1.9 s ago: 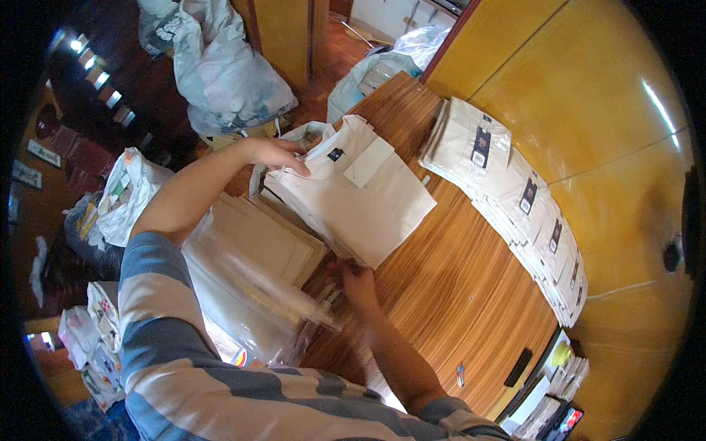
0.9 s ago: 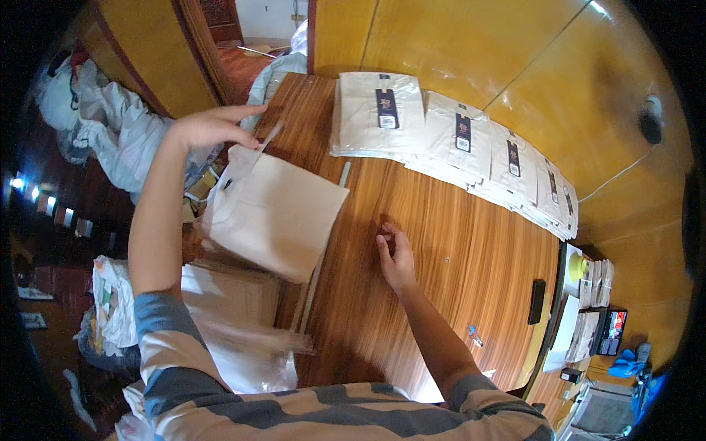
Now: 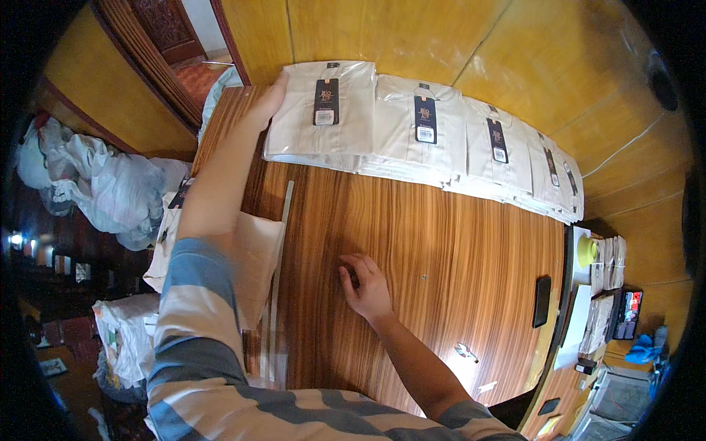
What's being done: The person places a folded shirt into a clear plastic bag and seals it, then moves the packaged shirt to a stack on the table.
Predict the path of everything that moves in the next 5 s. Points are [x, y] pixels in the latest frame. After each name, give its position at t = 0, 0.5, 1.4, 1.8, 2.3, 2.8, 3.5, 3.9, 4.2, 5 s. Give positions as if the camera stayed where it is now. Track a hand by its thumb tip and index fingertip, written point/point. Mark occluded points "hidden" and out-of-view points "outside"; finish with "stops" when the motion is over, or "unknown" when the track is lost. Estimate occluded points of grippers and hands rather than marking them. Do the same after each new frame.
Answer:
folded cream shirt with navy tag: [247, 262] [247, 262] [247, 262] [216, 254] [225, 229] [332, 309] [372, 373] [371, 375] [371, 363] [366, 359]
left hand: [286, 70]/[281, 78] [291, 161]/[329, 119] [174, 430]/[159, 385] outside [338, 348]/[354, 325] [294, 328]/[301, 295] [341, 381]/[331, 363] [299, 377]/[335, 367] [341, 373]/[334, 361] [338, 420]/[335, 416]
right hand: [344, 269]/[346, 257] [340, 271]/[343, 261] [264, 268]/[276, 259] [255, 262]/[266, 253] [252, 242]/[277, 224] [382, 332]/[397, 310] [304, 361]/[311, 334] [329, 359]/[336, 340] [405, 359]/[411, 350] [419, 339]/[436, 326]

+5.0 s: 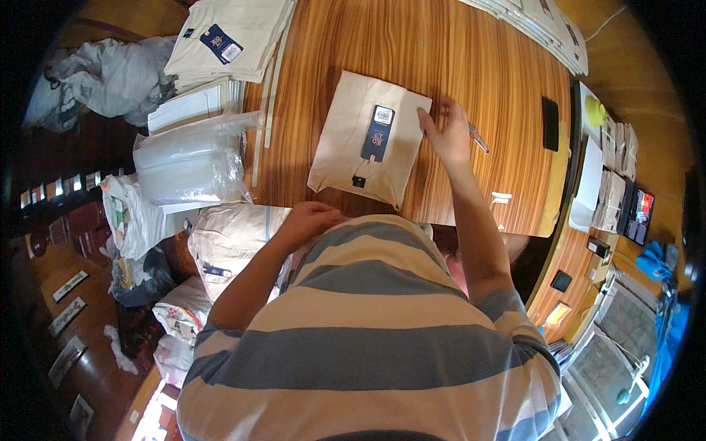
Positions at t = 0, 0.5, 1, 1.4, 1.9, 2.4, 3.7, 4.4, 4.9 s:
clear plastic bag: hidden hidden [203, 142] [194, 148] [269, 97] [448, 36] [367, 69] [370, 104] [369, 111]
left hand: [337, 212]/[334, 213] [323, 175]/[318, 175] [239, 185]/[212, 152] [248, 125]/[240, 95] [243, 122]/[237, 101] [329, 63]/[345, 58] [330, 95]/[329, 100] [320, 151]/[312, 139] [325, 153]/[326, 127]
right hand: [424, 108]/[441, 100] [408, 166]/[412, 170] [266, 125]/[268, 115] [245, 103]/[251, 100] [326, 60]/[319, 60] [515, 74]/[510, 68] [413, 104]/[415, 111] [414, 157]/[422, 148] [415, 159]/[425, 137]

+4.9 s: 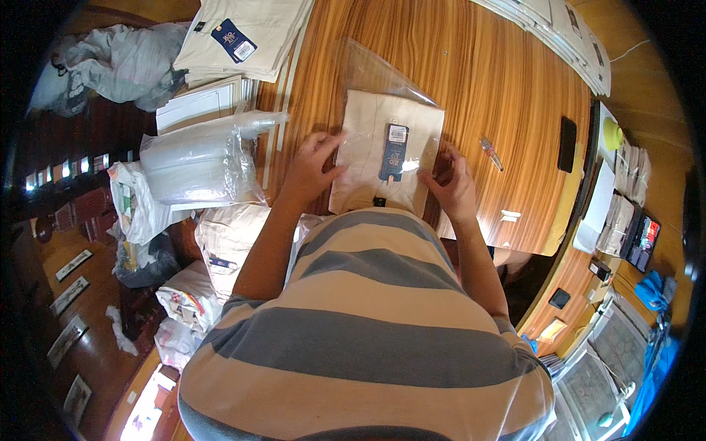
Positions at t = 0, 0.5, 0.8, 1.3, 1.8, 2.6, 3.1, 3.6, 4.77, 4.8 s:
folded cream shirt with navy tag: [387, 152] [384, 154] [379, 145] [374, 130] [378, 154] [400, 149] [377, 130] [383, 117] [389, 113] [390, 112]
clear plastic bag: [387, 119] [384, 146] [378, 143] [374, 128] [379, 155] [412, 135] [385, 139] [385, 127] stops
left hand: [339, 159]/[341, 132] [330, 212]/[332, 209] [376, 197]/[371, 183] [421, 217]/[426, 202] [370, 218]/[390, 207] [381, 100]/[339, 75] [393, 156]/[408, 126] [422, 166]/[442, 151] [425, 179]/[452, 166] [425, 178]/[452, 166]
right hand: [429, 171]/[441, 150] [421, 214]/[425, 211] [429, 198]/[427, 202] [401, 168]/[400, 176] [402, 211]/[396, 212] [470, 127]/[470, 116] [462, 189]/[472, 178] [449, 182]/[450, 177] [441, 202]/[441, 191] [437, 200]/[436, 190]

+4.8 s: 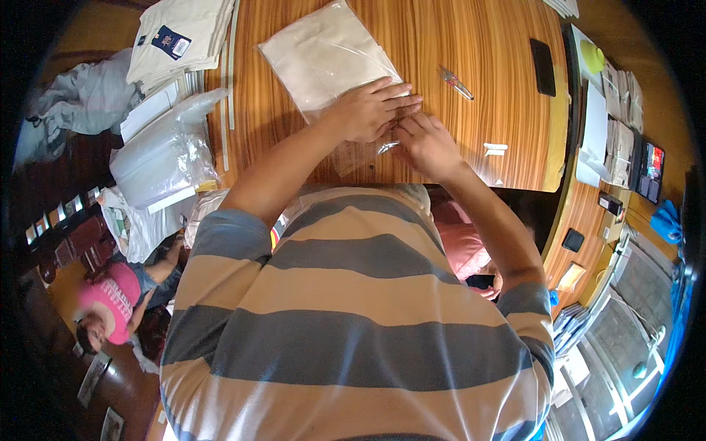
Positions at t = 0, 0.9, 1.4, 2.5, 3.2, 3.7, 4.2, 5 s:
folded cream shirt with navy tag: [329, 63] [331, 66] [332, 67] [341, 73] [354, 98] [351, 81] [352, 77] [352, 70]
clear plastic bag: [335, 78] [337, 76] [337, 78] [346, 85] [354, 109] [351, 81] [352, 77] [352, 70]
left hand: [390, 126]/[416, 106] [397, 122]/[419, 106] [400, 124]/[422, 107] [403, 139]/[425, 123] [316, 181]/[321, 167] [310, 104]/[311, 107] [308, 94]/[301, 99] [352, 119]/[354, 83]
right hand: [405, 144]/[401, 132] [371, 165]/[368, 157] [385, 182]/[375, 162] [388, 207]/[375, 188] [411, 165]/[410, 160] [407, 91]/[409, 101] [406, 82]/[409, 96] [395, 62]/[418, 39]

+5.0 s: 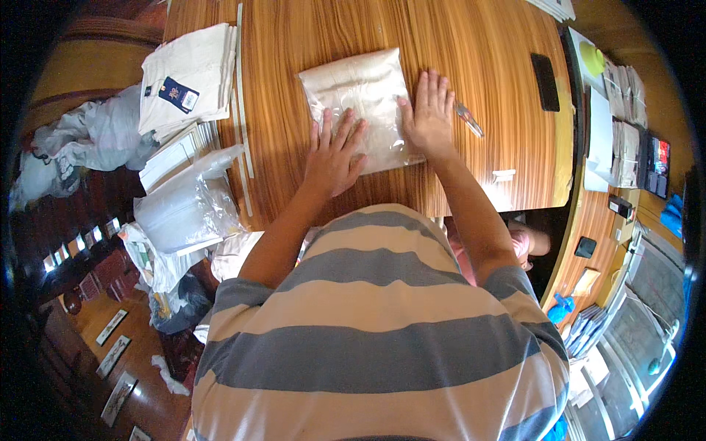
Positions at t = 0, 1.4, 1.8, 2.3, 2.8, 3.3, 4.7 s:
folded cream shirt with navy tag: [361, 110] [359, 133] [358, 133] [360, 130] [369, 156] [369, 124] [389, 120]
clear plastic bag: [361, 110] [359, 133] [358, 133] [360, 130] [369, 156] [369, 124] [389, 120]
left hand: [365, 159]/[364, 123] [350, 111]/[336, 84] [332, 119]/[328, 90] [344, 116]/[338, 86] [327, 157]/[299, 134] [311, 89]/[335, 89] [366, 140]/[353, 129]
right hand: [402, 98]/[421, 71] [374, 120]/[376, 92] [370, 117]/[374, 88] [342, 122]/[356, 92] [406, 157]/[418, 153] [387, 183]/[381, 154] [426, 118]/[430, 90]

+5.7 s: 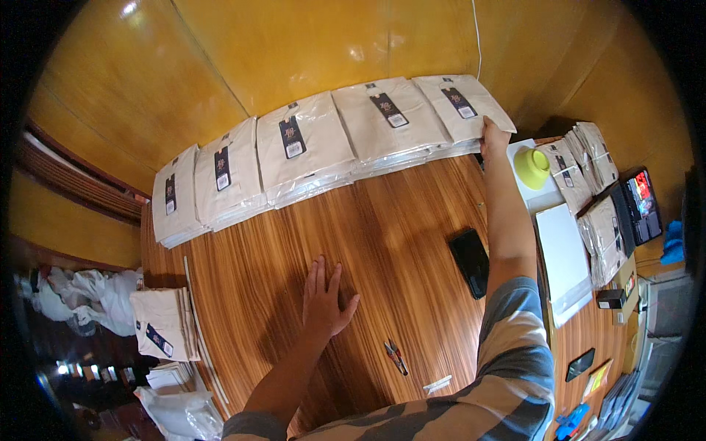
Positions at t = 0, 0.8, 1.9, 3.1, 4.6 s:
folded cream shirt with navy tag: [463, 107] [428, 107] [416, 110] [383, 169] [383, 169]
clear plastic bag: [463, 107] [428, 107] [416, 110] [383, 169] [383, 169]
folded cream shirt with navy tag: [161, 323] [161, 323] [161, 323] [161, 323] [285, 401]
left hand: [357, 296]/[336, 266] [349, 306]/[327, 275] [350, 306]/[329, 276] [272, 372]/[267, 362] [277, 407]/[269, 397]
right hand: [483, 114]/[488, 112] [453, 115]/[471, 109] [427, 148]/[424, 108] [194, 323]/[200, 311] [315, 400]/[304, 380]

